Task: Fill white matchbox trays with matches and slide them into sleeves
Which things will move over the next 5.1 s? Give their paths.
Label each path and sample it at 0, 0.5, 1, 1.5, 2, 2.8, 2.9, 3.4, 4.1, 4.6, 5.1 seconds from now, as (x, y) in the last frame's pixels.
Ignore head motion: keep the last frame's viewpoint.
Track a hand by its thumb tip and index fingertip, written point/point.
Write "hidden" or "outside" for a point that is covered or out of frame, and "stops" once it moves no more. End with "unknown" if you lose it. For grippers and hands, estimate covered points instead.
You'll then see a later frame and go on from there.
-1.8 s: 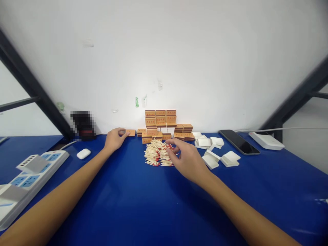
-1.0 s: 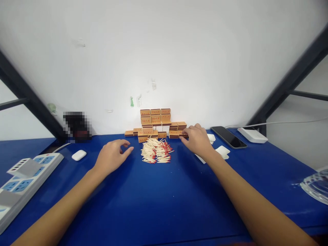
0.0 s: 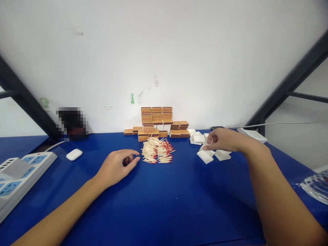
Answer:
white matchbox tray: (207, 150) (196, 140) (154, 179) stops
bunch of red-tipped matches: hidden hidden (164, 160) (164, 159) (164, 160) (157, 178) (156, 178) (155, 178) stops
left hand: (138, 158)/(140, 155) (140, 159)/(141, 156) (153, 187)/(154, 170) (152, 187)/(149, 175) stops
right hand: (204, 148)/(210, 146) (199, 140)/(200, 143) (167, 155)/(168, 157) (167, 164)/(169, 162) (167, 163)/(171, 164) (162, 176)/(161, 172) (163, 176)/(163, 176) (160, 173)/(163, 177) (161, 176)/(164, 180) (160, 177)/(161, 180) (157, 172)/(163, 177)

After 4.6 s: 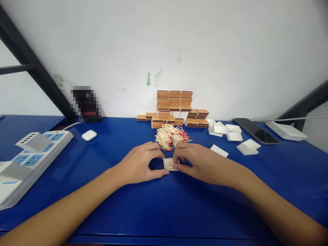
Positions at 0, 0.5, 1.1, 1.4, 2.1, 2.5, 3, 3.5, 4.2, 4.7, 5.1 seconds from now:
bunch of red-tipped matches: hidden hidden hidden hidden hidden hidden (179, 145) (181, 150) (184, 149) (170, 162) (172, 162)
left hand: (168, 173)/(164, 162) (168, 172)/(164, 162) (168, 173)/(164, 162) (166, 170)/(165, 162) (171, 176)/(171, 165) (168, 173)/(168, 162) (168, 170)/(167, 160) stops
right hand: (176, 164)/(177, 167) (174, 158)/(179, 165) (182, 167)/(182, 169) (179, 162)/(179, 164) (176, 163)/(177, 168) (178, 154)/(180, 159) (181, 150)/(180, 147) (182, 152)/(186, 152) (186, 150)/(189, 153) (176, 162)/(176, 164) (180, 162)/(179, 164)

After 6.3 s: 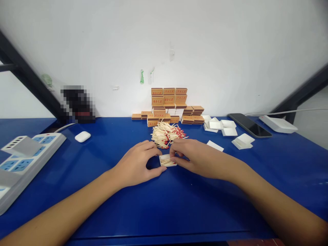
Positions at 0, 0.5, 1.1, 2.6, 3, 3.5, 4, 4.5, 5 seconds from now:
right hand: (174, 158)/(176, 162) (175, 157)/(177, 162) (178, 160)/(183, 163) (175, 163)/(178, 166) (170, 162)/(173, 166) (168, 163)/(172, 166) (168, 162)/(171, 166) (168, 162)/(167, 164) (173, 165)/(178, 167)

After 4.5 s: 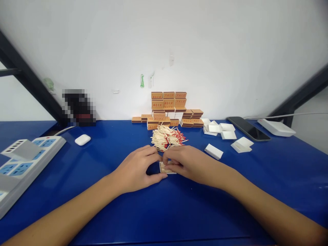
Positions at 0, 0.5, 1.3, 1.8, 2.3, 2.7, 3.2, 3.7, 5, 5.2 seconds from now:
red-tipped match: hidden hidden hidden hidden hidden (180, 154) (167, 162) hidden hidden hidden
bunch of red-tipped matches: hidden hidden hidden hidden hidden hidden hidden (174, 142) (166, 162) (165, 162)
right hand: (168, 164)/(167, 166) (173, 168)/(179, 170) (173, 164)/(176, 166) (172, 163)/(173, 165) (173, 157)/(174, 160) (183, 155)/(185, 154) (171, 159)/(173, 161) (177, 147)/(178, 152) (168, 162)/(168, 163) (170, 162)/(171, 165)

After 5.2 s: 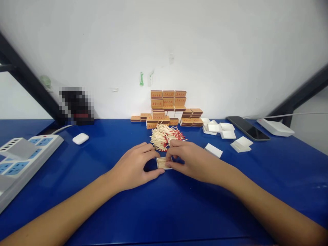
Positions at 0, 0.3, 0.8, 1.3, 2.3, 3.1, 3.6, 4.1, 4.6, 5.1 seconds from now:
bunch of red-tipped matches: hidden hidden hidden (161, 147) (163, 162) stops
right hand: (169, 163)/(170, 166) (169, 164)/(171, 166) (171, 162)/(170, 164) (163, 150)/(164, 149) (169, 161)/(169, 164) (168, 163)/(167, 166) (169, 163)/(170, 167) (171, 156)/(172, 156) (183, 136)/(184, 139) (178, 146)/(179, 148)

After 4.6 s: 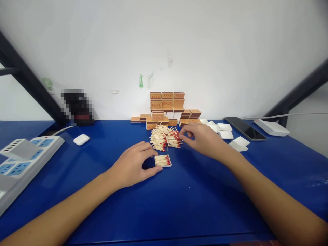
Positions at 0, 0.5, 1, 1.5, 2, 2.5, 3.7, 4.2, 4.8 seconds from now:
white matchbox tray: (163, 161) (163, 161) (163, 161) (162, 161) (162, 163) (163, 162) (169, 157) stops
bunch of red-tipped matches: (174, 143) (173, 143) (167, 152) (162, 161) (161, 162) (163, 161) (170, 157) stops
left hand: (162, 168)/(160, 158) (161, 168)/(159, 159) (161, 168)/(159, 159) (161, 168)/(158, 159) (161, 168)/(158, 161) (161, 168)/(159, 159) (155, 123)/(153, 118) (146, 137)/(144, 133) (152, 140)/(151, 135)
right hand: (182, 136)/(183, 139) (177, 146)/(178, 148) (171, 154)/(172, 157) (167, 158)/(168, 160) (161, 160)/(162, 162) (166, 156)/(167, 159) (179, 165)/(180, 155) (188, 125)/(188, 120) (186, 125)/(188, 119)

